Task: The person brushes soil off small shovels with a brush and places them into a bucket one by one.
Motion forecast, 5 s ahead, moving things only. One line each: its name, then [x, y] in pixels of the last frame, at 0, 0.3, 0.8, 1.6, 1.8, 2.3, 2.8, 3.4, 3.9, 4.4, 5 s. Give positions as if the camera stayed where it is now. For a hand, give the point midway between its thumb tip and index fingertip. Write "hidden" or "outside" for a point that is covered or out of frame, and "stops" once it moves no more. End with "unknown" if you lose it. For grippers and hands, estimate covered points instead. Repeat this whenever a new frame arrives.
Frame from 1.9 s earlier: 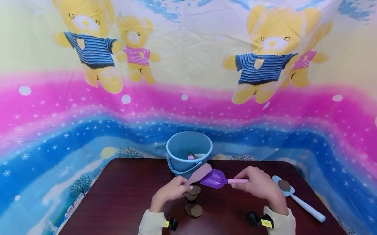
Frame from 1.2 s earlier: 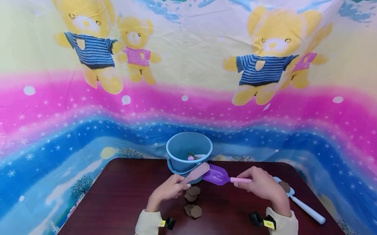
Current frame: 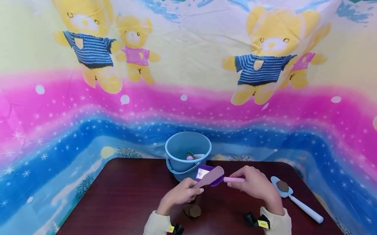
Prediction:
pink brush: [210, 177] [208, 177] [199, 174] [186, 165] [182, 163] [181, 161] [190, 162] [214, 174] [211, 174] [207, 175] [204, 176]
purple shovel with pink handle: [221, 179] [221, 180] [224, 180] [225, 171] [223, 169] [217, 170] [216, 172] [215, 172] [222, 174] stops
left hand: [203, 195] [198, 194] [188, 192] [178, 183] [176, 182] [174, 181] [183, 182] [207, 192] [202, 192] [197, 191] [193, 191]
right hand: [228, 183] [229, 183] [232, 184] [235, 178] [236, 177] [228, 177] [227, 179] [227, 178] [233, 179] stops

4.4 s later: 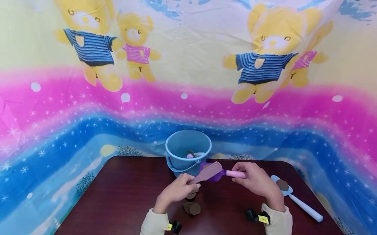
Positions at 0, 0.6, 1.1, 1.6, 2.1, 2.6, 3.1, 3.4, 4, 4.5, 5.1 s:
pink brush: [207, 173] [204, 174] [201, 173] [197, 173] [192, 171] [191, 171] [206, 166] [211, 169] [208, 170] [198, 168] [195, 165]
brown soil piece: [206, 166] hidden hidden [206, 176] [201, 176] [201, 189] stops
left hand: [197, 189] [193, 189] [191, 189] [187, 188] [183, 186] [183, 186] [198, 185] [206, 187] [201, 189] [192, 186] [189, 183]

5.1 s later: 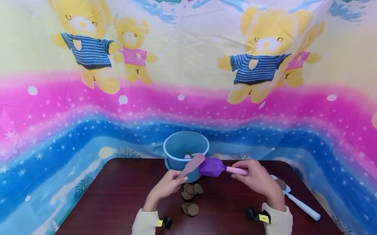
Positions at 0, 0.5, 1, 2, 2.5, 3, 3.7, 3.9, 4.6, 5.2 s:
pink brush: [192, 165] [200, 164] [207, 166] [194, 163] [200, 162] [208, 166] [201, 164] [199, 164] [193, 163] [198, 167]
purple shovel with pink handle: [223, 168] [219, 170] [218, 170] [224, 166] [222, 166] [220, 166] [223, 166] [224, 165] [230, 161] [230, 154]
left hand: [186, 183] [194, 183] [202, 186] [190, 181] [196, 182] [204, 186] [197, 183] [195, 182] [189, 180] [191, 184]
right hand: [233, 173] [229, 175] [228, 174] [234, 170] [232, 171] [230, 171] [233, 170] [234, 170] [241, 167] [241, 162]

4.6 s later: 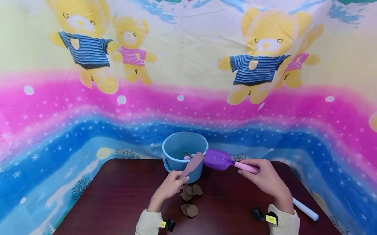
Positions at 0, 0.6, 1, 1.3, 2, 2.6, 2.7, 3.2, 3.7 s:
pink brush: [193, 164] [198, 168] [199, 172] [200, 173] [201, 176] stops
purple shovel with pink handle: [230, 162] [230, 155] [223, 155] [215, 151] [202, 142] [192, 148] [191, 149] [191, 151] [191, 154]
left hand: [189, 182] [191, 185] [191, 188] [191, 189] [191, 191] stops
right hand: [241, 169] [241, 163] [234, 162] [226, 157] [212, 145] [199, 148] [198, 149] stops

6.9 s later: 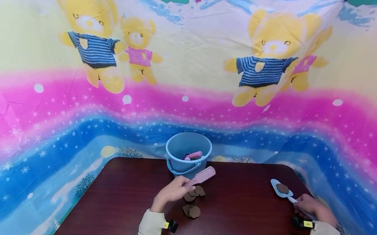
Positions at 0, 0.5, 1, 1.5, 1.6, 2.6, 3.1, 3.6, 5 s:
pink brush: [202, 176] [201, 175] [201, 175] [205, 176] [206, 176] [212, 183] [209, 182] [206, 181] [194, 175]
light blue shovel: hidden [285, 193] [261, 186] [232, 189] [230, 189] [225, 188] [226, 187] [226, 186] [229, 186]
brown soil piece: hidden [274, 184] [249, 178] [220, 182] [217, 181] [209, 178] [209, 175] [207, 174] hidden
left hand: [192, 191] [191, 190] [192, 190] [197, 192] [198, 193] [204, 197] [202, 195] [197, 194] [186, 189]

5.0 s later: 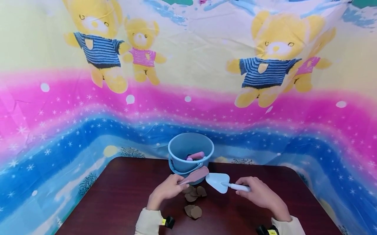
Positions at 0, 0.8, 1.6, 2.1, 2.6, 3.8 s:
pink brush: [196, 175] [216, 182] [216, 183] [216, 183] [214, 183] [200, 174]
left hand: [188, 189] [209, 197] [209, 198] [208, 198] [206, 197] [192, 189]

